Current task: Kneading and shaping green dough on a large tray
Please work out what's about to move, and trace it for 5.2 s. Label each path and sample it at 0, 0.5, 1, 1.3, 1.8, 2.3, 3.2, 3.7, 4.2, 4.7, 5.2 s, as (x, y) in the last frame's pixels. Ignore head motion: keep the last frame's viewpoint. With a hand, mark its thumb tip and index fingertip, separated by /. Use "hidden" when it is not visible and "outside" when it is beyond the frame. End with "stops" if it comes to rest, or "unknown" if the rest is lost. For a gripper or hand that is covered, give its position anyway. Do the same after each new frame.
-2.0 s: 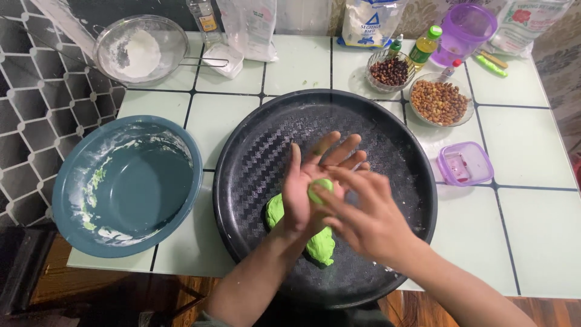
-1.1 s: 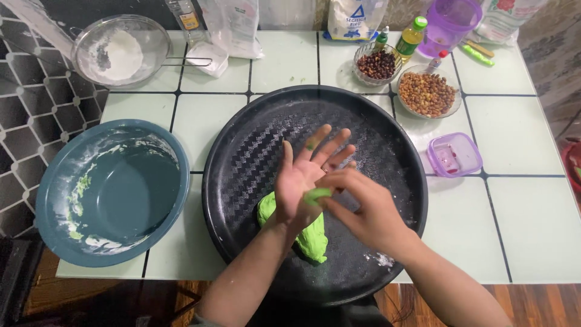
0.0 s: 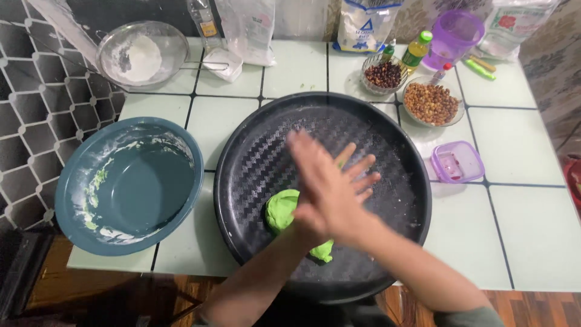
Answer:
left hand: (279, 152)/(331, 128) (268, 153)/(317, 128) (300, 156)/(349, 141) (310, 155)/(352, 141) (298, 142)/(343, 136) (309, 143)/(350, 132) (283, 144)/(329, 124) (297, 146)/(346, 129) (292, 131)/(339, 117) (298, 136)/(346, 120) (283, 138)/(324, 116)
right hand: (293, 217)/(290, 151) (287, 222)/(281, 180) (310, 207)/(312, 164) (317, 196)/(314, 157) (292, 212)/(292, 177) (334, 185)/(333, 153) (300, 205)/(291, 170) (316, 176)/(310, 139) (302, 193)/(296, 161) (312, 177)/(310, 138) (301, 184)/(297, 148)

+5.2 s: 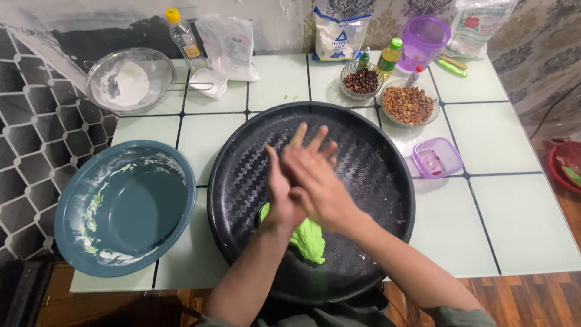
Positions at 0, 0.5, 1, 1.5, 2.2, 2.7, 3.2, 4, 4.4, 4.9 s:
small piece of green dough: hidden hidden (310, 187) (314, 191) (306, 206) (296, 198) (299, 187) (287, 190) (289, 194) (305, 185)
left hand: (268, 147)/(306, 124) (298, 151)/(327, 138) (267, 146)/(312, 121) (286, 151)/(323, 135) (285, 163)/(319, 174) (271, 158)/(304, 156) (262, 146)/(305, 127) (252, 155)/(292, 131) (242, 158)/(280, 131) (286, 171)/(304, 160)
right hand: (287, 189)/(281, 156) (289, 192)/(285, 152) (315, 203)/(312, 166) (315, 194)/(315, 171) (447, 180)/(437, 165) (448, 158)/(439, 156) (327, 199)/(305, 190) (313, 205)/(285, 190) (314, 198)/(293, 178) (312, 189)/(307, 174)

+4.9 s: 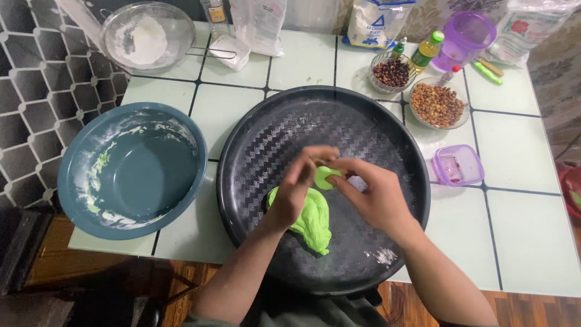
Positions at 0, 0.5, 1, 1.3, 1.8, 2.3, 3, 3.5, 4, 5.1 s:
small piece of green dough: (325, 177) (333, 177) (308, 179) (305, 180) (310, 181) (297, 163) hidden hidden (317, 187) (321, 179)
left hand: (308, 160)/(328, 151) (331, 175)/(330, 177) (273, 136)/(318, 119) (268, 137)/(311, 117) (274, 133)/(318, 114) (277, 131)/(312, 116) (306, 147)/(334, 129) (270, 143)/(314, 123) (278, 146)/(319, 122) (292, 141)/(332, 123)
right hand: (331, 182)/(329, 167) (338, 182)/(336, 167) (306, 210)/(301, 183) (310, 225)/(305, 193) (314, 187)/(311, 179) (309, 193)/(293, 170) (303, 197)/(299, 160) (301, 223)/(293, 202) (316, 199)/(305, 172) (319, 192)/(314, 158)

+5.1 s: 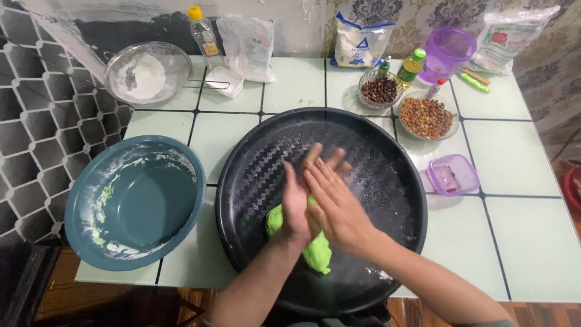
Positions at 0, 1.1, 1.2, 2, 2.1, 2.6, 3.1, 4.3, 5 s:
small piece of green dough: (312, 201) hidden hidden hidden hidden hidden hidden (322, 191) (320, 145)
left hand: (282, 166)/(320, 146) (300, 194)/(308, 168) (291, 178)/(328, 160) (290, 169)/(335, 151) (281, 172)/(327, 151) (289, 175)/(334, 156) (274, 167)/(322, 152) (303, 159)/(330, 144) (317, 147)/(314, 139)
right hand: (311, 214)/(304, 181) (291, 211)/(291, 186) (289, 219)/(292, 198) (292, 260)/(274, 225) (304, 213)/(296, 189) (309, 224)/(301, 195) (299, 250)/(279, 231) (322, 191)/(317, 164) (322, 149)/(322, 136)

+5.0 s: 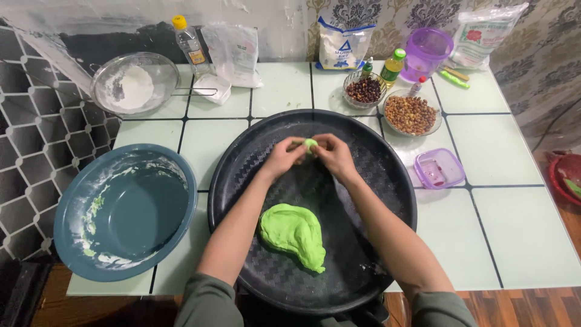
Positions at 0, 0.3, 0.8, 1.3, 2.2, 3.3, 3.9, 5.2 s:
right hand: (312, 148)/(312, 136) (311, 150)/(309, 141) (307, 154)/(307, 144) (310, 144)/(308, 141) (306, 155)/(305, 145) (306, 153)/(306, 147) (314, 146)/(312, 138) (304, 161)/(303, 147)

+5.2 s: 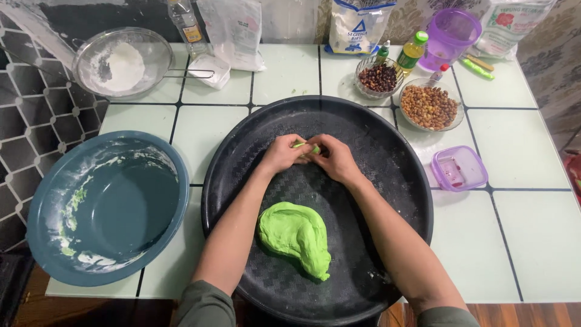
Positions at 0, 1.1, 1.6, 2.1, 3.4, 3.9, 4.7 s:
right hand: (309, 155)/(308, 141) (299, 258)/(293, 234) (277, 259)/(270, 225) (316, 157)/(316, 138) (310, 148)/(310, 135) (308, 147)/(309, 135) (314, 139)/(312, 135)

